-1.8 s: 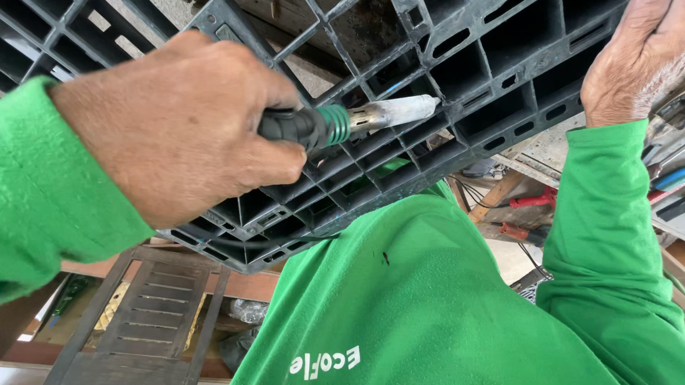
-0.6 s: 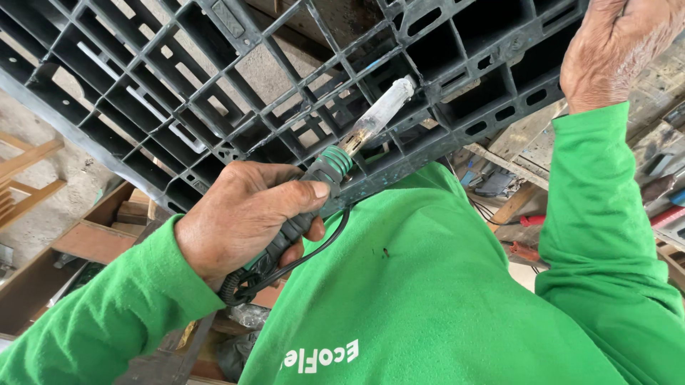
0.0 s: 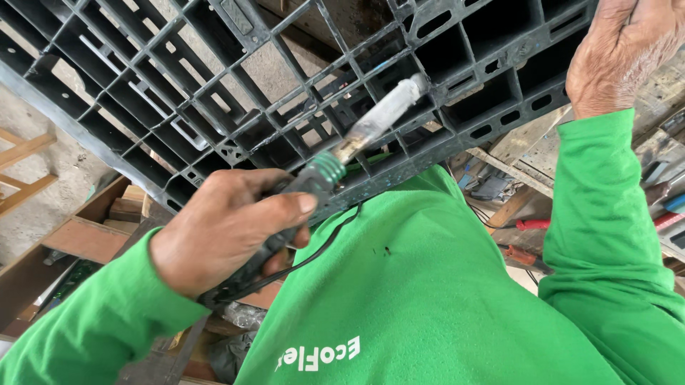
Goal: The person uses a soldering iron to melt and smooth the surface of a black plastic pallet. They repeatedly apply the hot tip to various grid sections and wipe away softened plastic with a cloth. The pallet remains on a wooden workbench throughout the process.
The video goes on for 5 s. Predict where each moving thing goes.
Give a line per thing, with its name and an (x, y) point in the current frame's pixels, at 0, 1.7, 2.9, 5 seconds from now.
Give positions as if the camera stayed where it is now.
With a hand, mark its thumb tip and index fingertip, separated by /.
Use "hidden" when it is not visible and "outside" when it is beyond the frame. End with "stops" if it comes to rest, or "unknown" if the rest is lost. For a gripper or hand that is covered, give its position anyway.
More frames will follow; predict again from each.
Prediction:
soldering iron with green and black handle: (332, 164) (367, 204) (429, 238) (525, 228)
left hand: (304, 208)/(309, 200) (372, 261)/(347, 234) (327, 298)/(348, 287) (444, 60)/(471, 32)
right hand: outside/(615, 14) outside/(670, 37) (430, 273)/(417, 239) (522, 265)/(498, 250)

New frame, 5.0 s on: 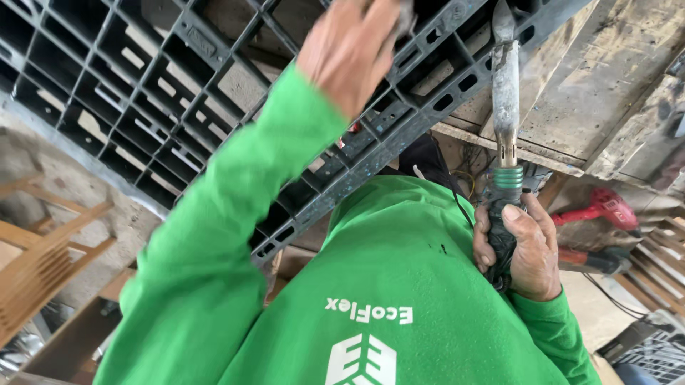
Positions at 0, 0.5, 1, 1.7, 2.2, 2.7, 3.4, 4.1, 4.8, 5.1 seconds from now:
soldering iron with green and black handle: (507, 171) (485, 166) (433, 174) (455, 161) (472, 213) (471, 204) (477, 189) (506, 164) (500, 166) (493, 165)
small crumpled gray cloth: (405, 19) (384, 68) (299, 59) (321, 75) (357, 107) (364, 107) (360, 113) (354, 117) (349, 118) (348, 119)
left hand: (374, 34)/(387, 2) (372, 86)/(379, 61) (303, 71)/(290, 58) (324, 90)/(317, 74) (357, 126)/(355, 109) (375, 134)/(373, 111) (367, 134)/(366, 116) (362, 141)/(358, 120) (359, 142)/(354, 124) (356, 142)/(351, 122)
right hand: (514, 208)/(491, 205) (487, 209)/(473, 172) (442, 207)/(432, 182) (457, 198)/(455, 161) (460, 250)/(483, 206) (468, 238)/(488, 199) (480, 226)/(490, 183) (534, 194)/(514, 152) (524, 198)/(507, 159) (522, 213)/(493, 162)

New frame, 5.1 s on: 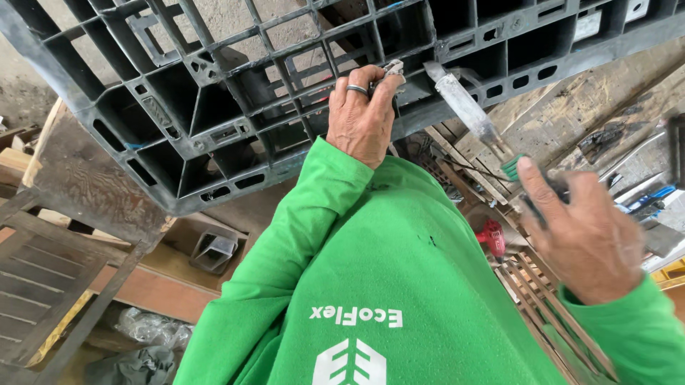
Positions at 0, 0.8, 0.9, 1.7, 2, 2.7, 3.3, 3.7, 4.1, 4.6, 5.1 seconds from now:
soldering iron with green and black handle: (513, 165) (567, 157) (552, 162) (518, 152) (507, 148) (510, 151) (527, 142) (514, 131) (512, 127) (551, 135) (560, 100)
small crumpled gray cloth: (393, 72) (389, 63) (389, 70) (384, 68) (383, 67) (383, 68) (374, 62) (371, 64) (370, 66) (375, 60) (375, 56)
left hand: (386, 101)/(399, 76) (382, 98)/(393, 72) (379, 95)/(391, 73) (378, 96)/(386, 72) (379, 97)/(386, 72) (377, 97)/(386, 73) (369, 84)/(377, 67) (367, 83)/(373, 66) (367, 85)/(374, 70) (369, 80)/(376, 62) (370, 77)/(375, 58)
right hand: (519, 214)/(521, 161) (576, 215)/(581, 150) (567, 214)/(568, 156) (539, 214)/(542, 196) (523, 211)/(530, 160) (521, 204)/(530, 149) (547, 180)/(534, 141) (545, 157)/(514, 139) (545, 156)/(513, 145) (564, 182)/(569, 123) (608, 129)/(570, 105)

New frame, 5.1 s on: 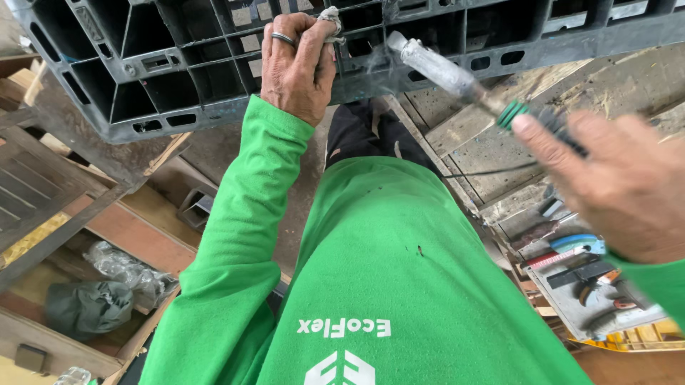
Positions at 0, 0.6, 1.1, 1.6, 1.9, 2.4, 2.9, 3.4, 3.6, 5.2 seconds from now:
soldering iron with green and black handle: (510, 112) (507, 41) (524, 39) (542, 101) (479, 150) (470, 135) (472, 135) (472, 133) (473, 131) (507, 145)
small crumpled gray cloth: (331, 21) (333, 20) (335, 21) (328, 18) (331, 18) (331, 21) (333, 23) (333, 23) (332, 23) (348, 3)
left hand: (325, 45)/(329, 23) (331, 49)/(333, 23) (331, 49)/(333, 24) (325, 42)/(329, 22) (325, 43)/(329, 25) (328, 44)/(331, 26) (328, 45)/(331, 27) (328, 46)/(331, 28) (328, 46)/(331, 28) outside
right hand: (552, 155)/(515, 118) (547, 71)/(569, 54) (574, 79)/(536, 66) (554, 163)/(567, 90) (503, 186)/(493, 139) (500, 166)/(485, 127) (501, 167)/(487, 127) (502, 165)/(488, 125) (501, 165)/(486, 124) (523, 190)/(519, 134)

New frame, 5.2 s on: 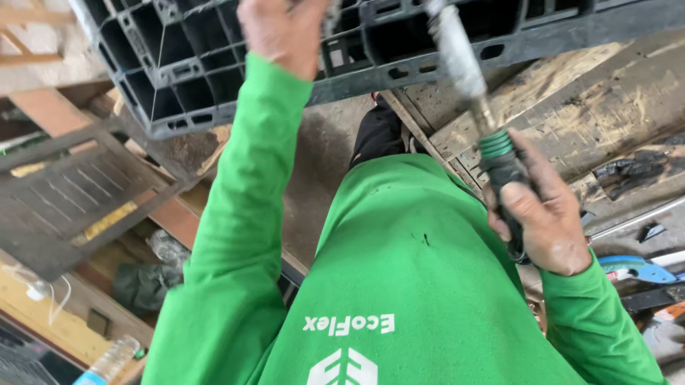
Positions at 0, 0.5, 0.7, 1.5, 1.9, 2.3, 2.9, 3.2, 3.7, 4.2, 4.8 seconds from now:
soldering iron with green and black handle: (493, 142) (463, 154) (453, 133) (441, 35) (451, 33) (430, 30) (526, 152) (468, 216) (411, 197) (397, 185) (394, 175)
small crumpled gray cloth: (332, 15) (361, 28) (355, 34) (328, 59) (330, 58) (327, 59) (318, 71) (317, 53) (381, 28) hidden hidden
left hand: outside (346, 29)/(353, 13) (339, 35)/(349, 14) (330, 86)/(344, 50) (329, 87)/(345, 51) (327, 85)/(343, 51) (309, 86)/(317, 58) (302, 54)/(317, 35) (383, 83)/(392, 23) (389, 73)/(400, 32) (384, 70)/(397, 24)
right hand: (507, 188)/(510, 131) (461, 206)/(476, 152) (465, 192)/(467, 137) (512, 71)/(447, 48) (476, 75)/(500, 55) (503, 69)/(439, 36) (510, 212)/(543, 155) (440, 248)/(472, 216) (399, 221)/(427, 197) (383, 206)/(414, 185) (381, 198)/(410, 173)

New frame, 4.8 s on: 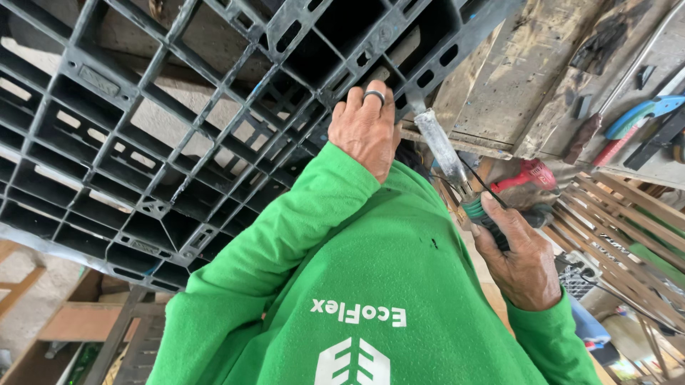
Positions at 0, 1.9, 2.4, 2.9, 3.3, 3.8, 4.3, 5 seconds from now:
soldering iron with green and black handle: (473, 206) (454, 183) (466, 178) (498, 151) (523, 131) (538, 114) (430, 77) (336, 124)
right hand: (476, 232)/(488, 197) (454, 208)/(469, 174) (465, 203)/(483, 166) (505, 178)/(514, 133) (536, 159)/(535, 111) (535, 158)/(562, 98) (435, 187)/(449, 94) outside

